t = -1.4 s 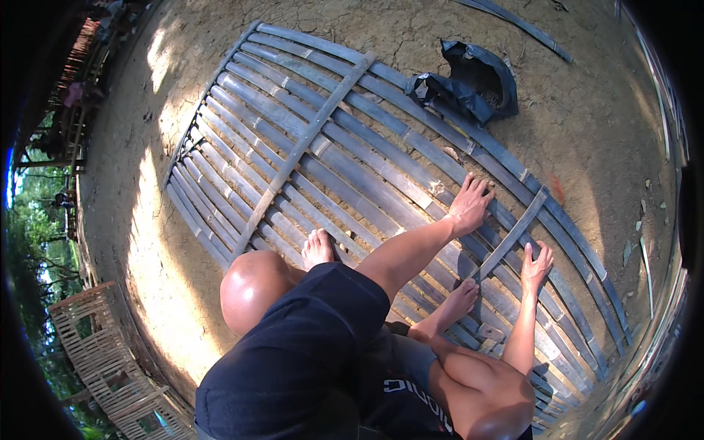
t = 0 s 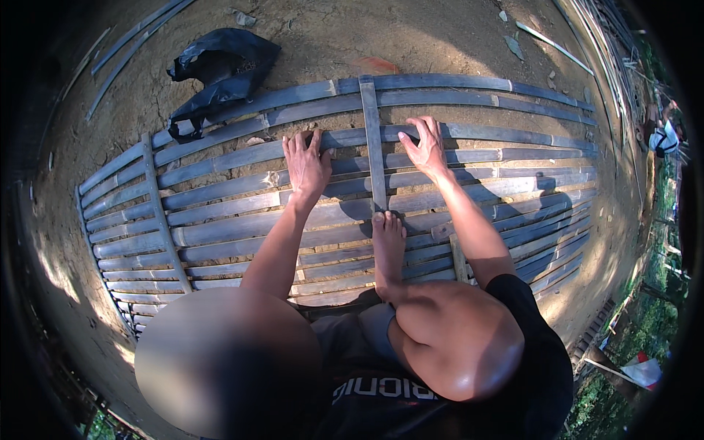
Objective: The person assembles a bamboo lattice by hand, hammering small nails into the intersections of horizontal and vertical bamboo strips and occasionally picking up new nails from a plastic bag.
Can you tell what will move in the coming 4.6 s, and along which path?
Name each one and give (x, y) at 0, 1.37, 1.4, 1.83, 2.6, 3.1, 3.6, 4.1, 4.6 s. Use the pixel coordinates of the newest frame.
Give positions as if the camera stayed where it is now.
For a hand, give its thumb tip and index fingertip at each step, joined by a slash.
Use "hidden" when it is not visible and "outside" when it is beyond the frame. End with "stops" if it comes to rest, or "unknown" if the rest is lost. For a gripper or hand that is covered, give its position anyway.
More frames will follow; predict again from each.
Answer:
left hand: (328, 151)/(318, 127) (318, 152)/(313, 128) (318, 152)/(312, 128) (324, 152)/(314, 128) (336, 167)/(318, 130) (329, 147)/(320, 129) (332, 148)/(324, 129) (324, 147)/(317, 130) (331, 146)/(324, 128)
right hand: (401, 134)/(410, 120) (437, 148)/(445, 149) (437, 150)/(444, 151) (438, 152)/(449, 149) (439, 140)/(450, 125) (424, 134)/(435, 121) (429, 136)/(440, 122) (423, 165)/(436, 147) (428, 163)/(440, 149)

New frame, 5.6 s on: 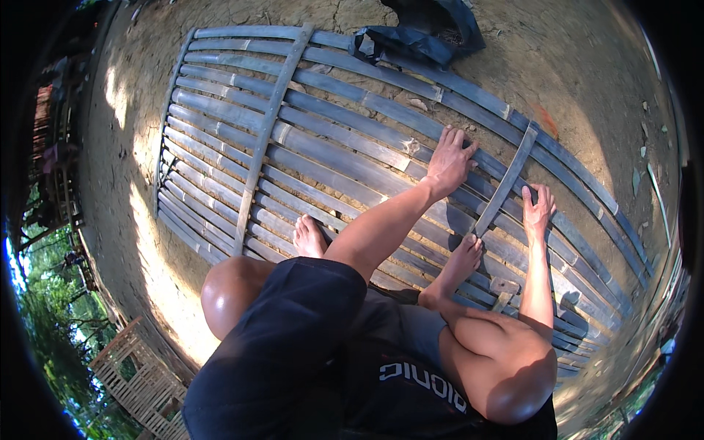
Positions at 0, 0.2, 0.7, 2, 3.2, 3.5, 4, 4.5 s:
left hand: (476, 163)/(478, 143) (477, 164)/(479, 143) (476, 165)/(479, 146) (482, 164)/(484, 141) (467, 183)/(472, 149) (462, 181)/(467, 149) (460, 181)/(465, 148) (504, 137)/(501, 120)
right hand: (522, 188)/(531, 184) (523, 189)/(532, 185) (522, 191)/(530, 186) (530, 185)/(538, 183) (513, 200)/(534, 190) (531, 186)/(546, 176) (533, 158)/(546, 153) (530, 165)/(543, 155)

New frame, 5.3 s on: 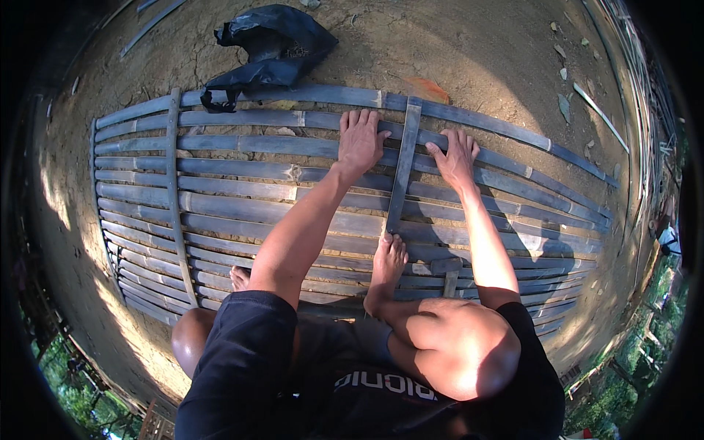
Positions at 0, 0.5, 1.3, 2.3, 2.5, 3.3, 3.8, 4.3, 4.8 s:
left hand: (385, 132)/(379, 117) (384, 132)/(381, 118) (391, 114)/(395, 95) (396, 113)/(399, 99) (398, 113)/(400, 98) (395, 113)/(399, 97) (394, 114)/(398, 97) (392, 116)/(395, 99) (403, 121)/(391, 96)
right hand: (427, 145)/(443, 133) (426, 144)/(442, 132) (426, 144)/(442, 132) (428, 142)/(444, 130) (430, 142)/(445, 130) (446, 134)/(449, 128) (443, 116)/(452, 106) (435, 122)/(447, 112) (434, 121)/(446, 112)

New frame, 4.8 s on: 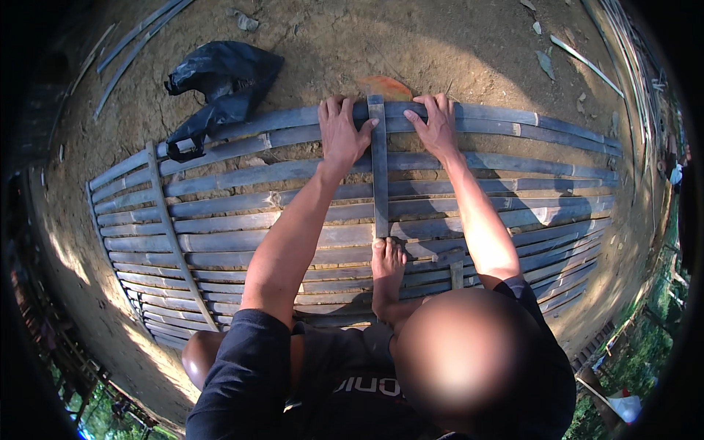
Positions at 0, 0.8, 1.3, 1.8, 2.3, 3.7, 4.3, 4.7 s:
left hand: (373, 121)/(354, 97) (373, 123)/(357, 102) (373, 122)/(356, 100) (375, 119)/(357, 99) (377, 118)/(359, 96) (383, 119)/(366, 91) stops
right hand: (406, 112)/(418, 99) (408, 116)/(421, 96) (408, 133)/(417, 115) (410, 132)/(417, 114) (413, 129)/(418, 115) (415, 133)/(423, 110) (415, 132)/(432, 112) (417, 130)/(434, 110)

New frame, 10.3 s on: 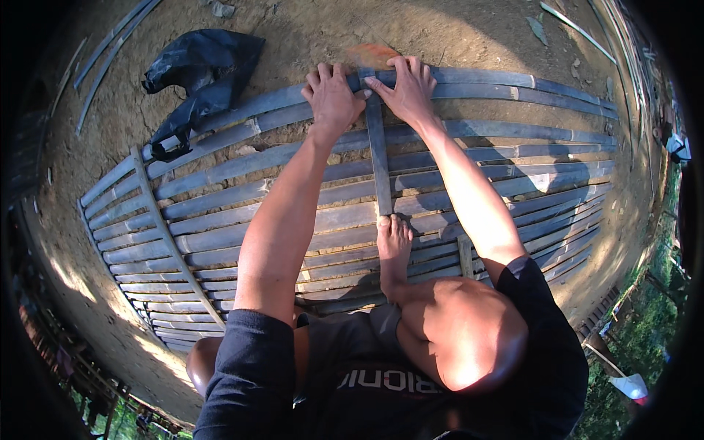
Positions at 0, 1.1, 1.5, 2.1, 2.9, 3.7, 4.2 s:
long bamboo slat: (387, 79) (397, 83) (398, 91) (388, 83) stops
bamboo cross strip: (385, 209) (381, 223) (377, 121) (371, 114) stops
left hand: (364, 96)/(344, 71) (377, 99)/(350, 73) (371, 109)/(346, 80) (260, 92)/(250, 80) (232, 79)/(228, 85) (306, 99)/(309, 90) (317, 98)/(319, 90)
right hand: (368, 82)/(388, 66) (381, 86)/(395, 63) (376, 95)/(388, 73) (375, 59)/(376, 59) (289, 41)/(282, 47) (449, 249)/(466, 240) (451, 159)/(460, 144)

